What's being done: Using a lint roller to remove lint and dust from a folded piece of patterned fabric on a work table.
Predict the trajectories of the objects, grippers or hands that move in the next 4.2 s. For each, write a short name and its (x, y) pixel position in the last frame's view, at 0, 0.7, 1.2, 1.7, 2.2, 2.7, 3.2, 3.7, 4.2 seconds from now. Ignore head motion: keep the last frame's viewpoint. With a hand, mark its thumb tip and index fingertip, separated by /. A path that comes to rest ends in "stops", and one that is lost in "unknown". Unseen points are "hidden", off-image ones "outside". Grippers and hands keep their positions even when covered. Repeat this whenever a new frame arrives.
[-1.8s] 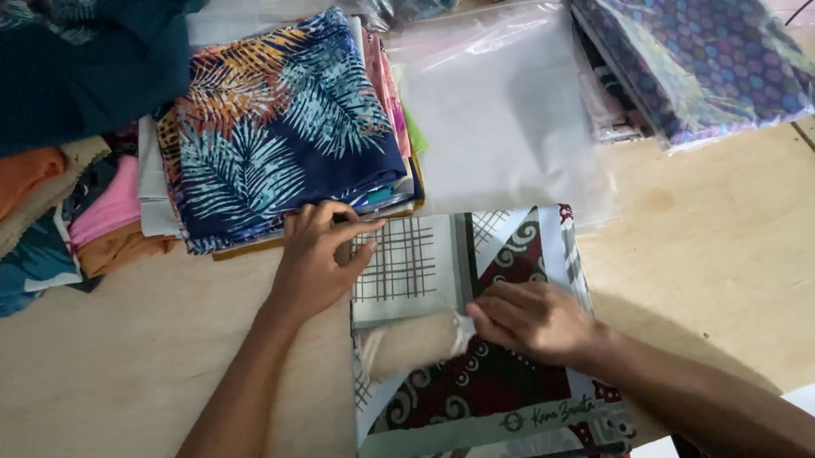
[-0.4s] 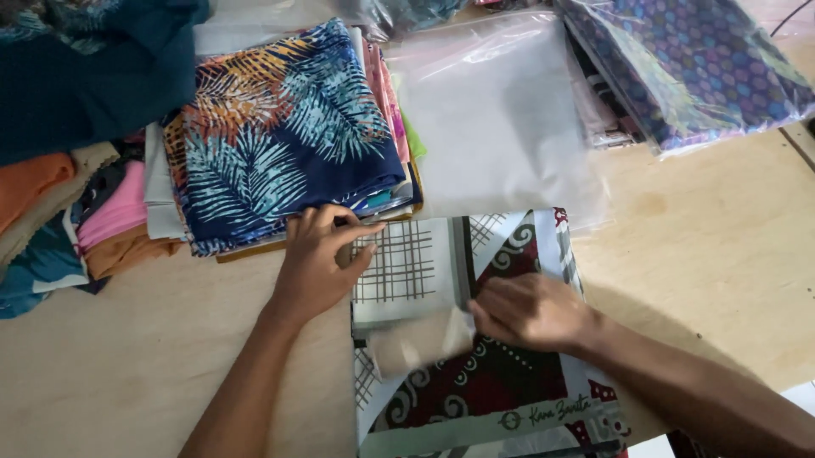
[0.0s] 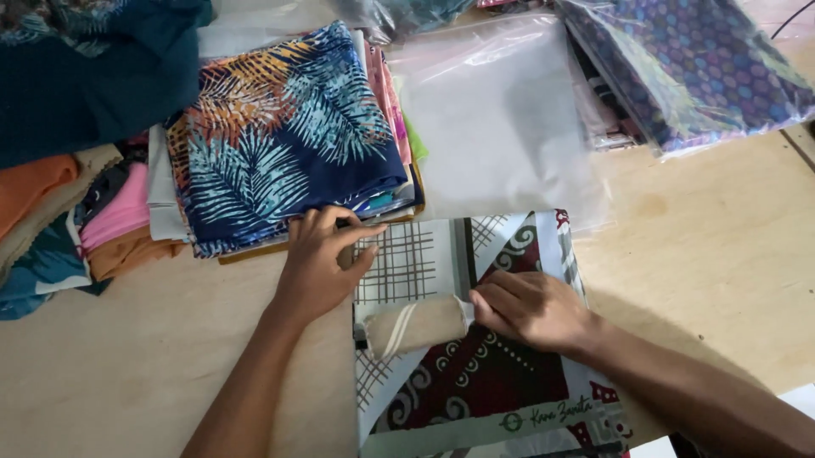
lint roller with white handle: (430, 322) (434, 344) (433, 336) (436, 334) (434, 337) (439, 336) (435, 341) (437, 354) (433, 348)
right hand: (469, 302)/(483, 305) (472, 314)/(493, 326) (472, 308)/(495, 319) (475, 304)/(495, 317) (473, 310)/(486, 315) (477, 305)/(501, 322) (476, 309)/(505, 325) (473, 322)/(502, 336) (471, 321)/(494, 335)

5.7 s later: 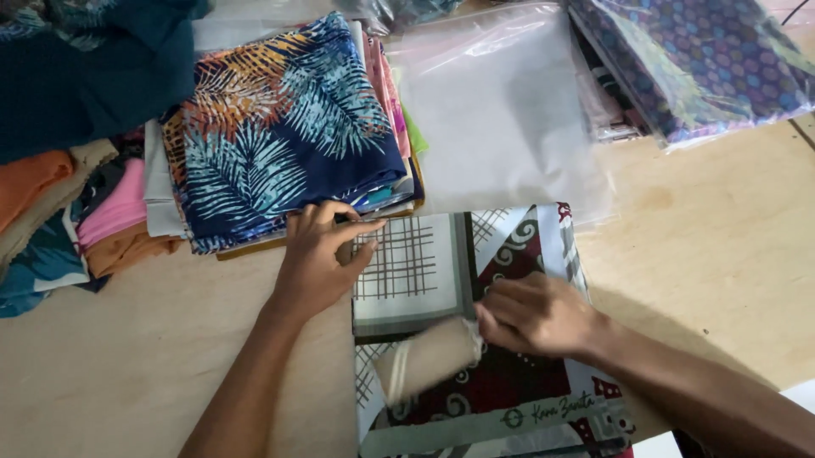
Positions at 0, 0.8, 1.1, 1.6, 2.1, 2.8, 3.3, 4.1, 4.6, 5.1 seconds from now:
lint roller with white handle: (441, 354) (449, 379) (435, 337) (436, 340) (431, 319) (447, 379) (449, 382) (438, 343) (437, 364) (426, 359)
right hand: (476, 313)/(498, 324) (475, 330)/(505, 342) (474, 301)/(497, 315) (474, 303)/(499, 320) (471, 293)/(489, 305) (475, 333)/(500, 335) (477, 334)/(508, 339) (474, 305)/(496, 317) (469, 323)/(494, 330) (460, 327)/(479, 332)

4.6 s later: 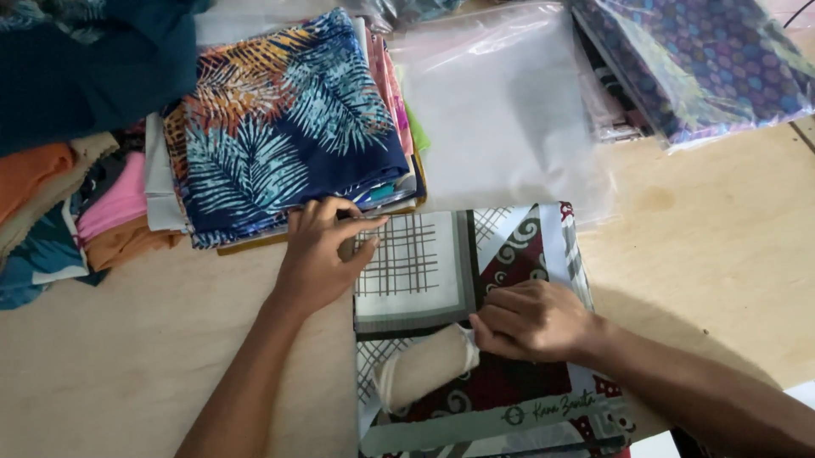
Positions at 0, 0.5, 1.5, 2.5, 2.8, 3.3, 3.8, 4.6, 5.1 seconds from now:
lint roller with white handle: (438, 360) (427, 355) (436, 394) (429, 389) (430, 373) (425, 354) (432, 339) outside outside
right hand: (471, 320)/(496, 327) (462, 323)/(480, 328) (466, 347)/(474, 342) (460, 344)/(470, 350) (466, 329)/(482, 336) (466, 325)/(476, 330) (480, 315)/(493, 319) (547, 437)/(554, 432) (507, 440)/(524, 445)

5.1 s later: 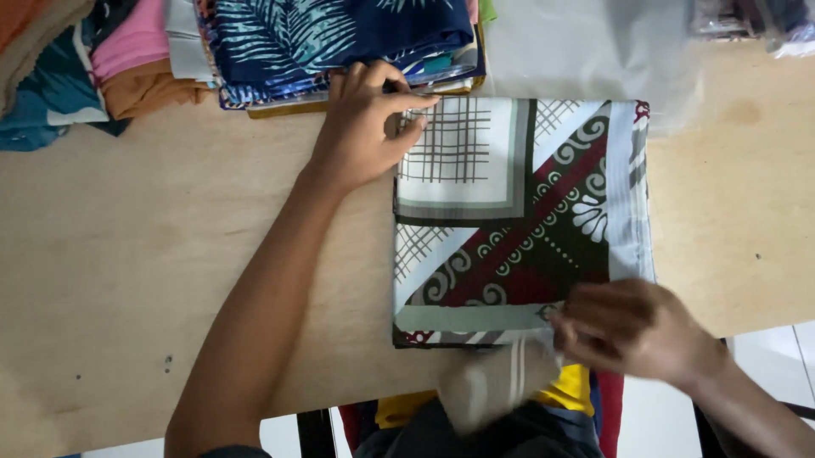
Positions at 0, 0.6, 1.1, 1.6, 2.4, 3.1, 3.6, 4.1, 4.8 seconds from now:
lint roller with white handle: (513, 374) (596, 285) (630, 258) (637, 275) (545, 134) outside stops
folded green, maroon and white patterned fabric: (522, 221) (522, 221) (522, 221) (522, 221) (522, 221) (529, 223) (531, 227) (580, 200) (531, 236)
left hand: (421, 118)/(435, 99) (424, 119)/(436, 95) (571, 166)/(597, 141) (573, 162)/(594, 143) (453, 106)/(472, 92) (408, 92)/(406, 107) (414, 108)/(427, 106) (356, 312)/(406, 300) (465, 407)/(476, 363)
right hand: (548, 327)/(563, 334) (655, 266)/(664, 287) (679, 247)/(702, 285) (693, 261)/(715, 296) unknown

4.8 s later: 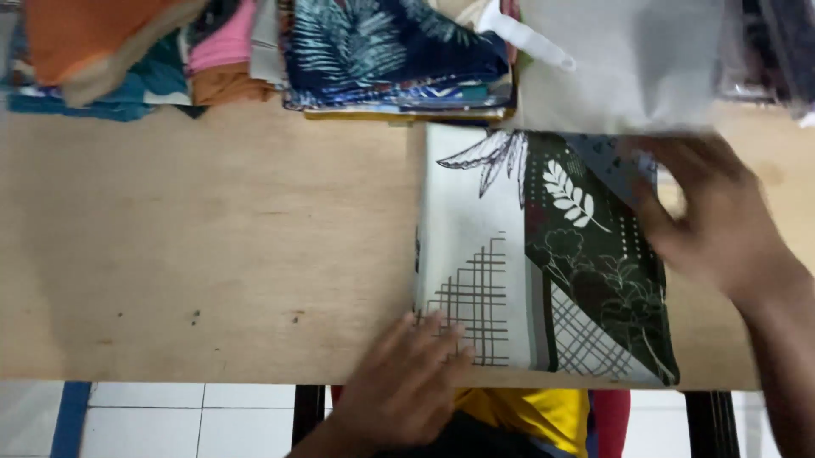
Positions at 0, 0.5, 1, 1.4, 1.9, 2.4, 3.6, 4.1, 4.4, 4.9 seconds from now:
lint roller with white handle: (486, 17) (464, 1) (471, 196) (481, 162) (474, 92) (488, 188) (599, 125) (547, 114) (563, 180) (652, 51)
left hand: (455, 391)/(471, 352) (483, 398)/(493, 349) (504, 383)/(500, 331) (512, 392)/(502, 331) (500, 399)/(497, 331) (439, 138)/(452, 120) (592, 308)/(539, 327) (607, 373)/(586, 375) unknown
right hand: (640, 178)/(630, 148) (497, 23)/(521, 31) (521, 207)/(515, 186) (529, 177)/(533, 153) (521, 121)/(535, 106) (536, 214)/(540, 196) (629, 158)/(633, 151) (582, 144)/(595, 120) (601, 185)/(605, 169) (674, 103)/(675, 101)

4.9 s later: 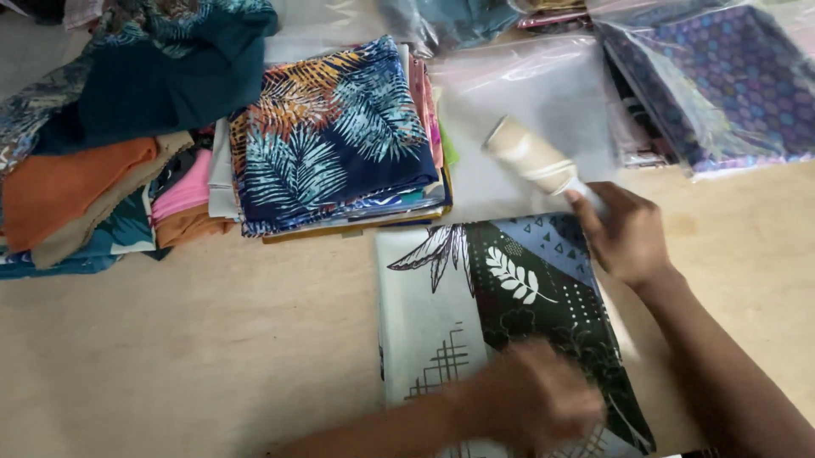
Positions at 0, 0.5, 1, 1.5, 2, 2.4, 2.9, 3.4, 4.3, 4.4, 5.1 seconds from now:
lint roller with white handle: (541, 165) (535, 236) (534, 249) (653, 215) (589, 367) (588, 382) (582, 329) (585, 379) (596, 409) (582, 349) (584, 417)
left hand: (591, 418)/(568, 417) (447, 282)/(424, 226) (445, 284)/(425, 228) (466, 266)/(481, 222) (498, 254)/(520, 224) stops
right hand: (575, 197)/(579, 190) (569, 279)/(569, 247) (576, 284)/(569, 255) (707, 228)/(669, 268) (643, 327)/(650, 356) (640, 328)/(673, 375) (630, 275)/(647, 310) (632, 329)/(635, 356) (654, 343)/(646, 367) (644, 321)/(656, 359) (628, 354)/(646, 390)

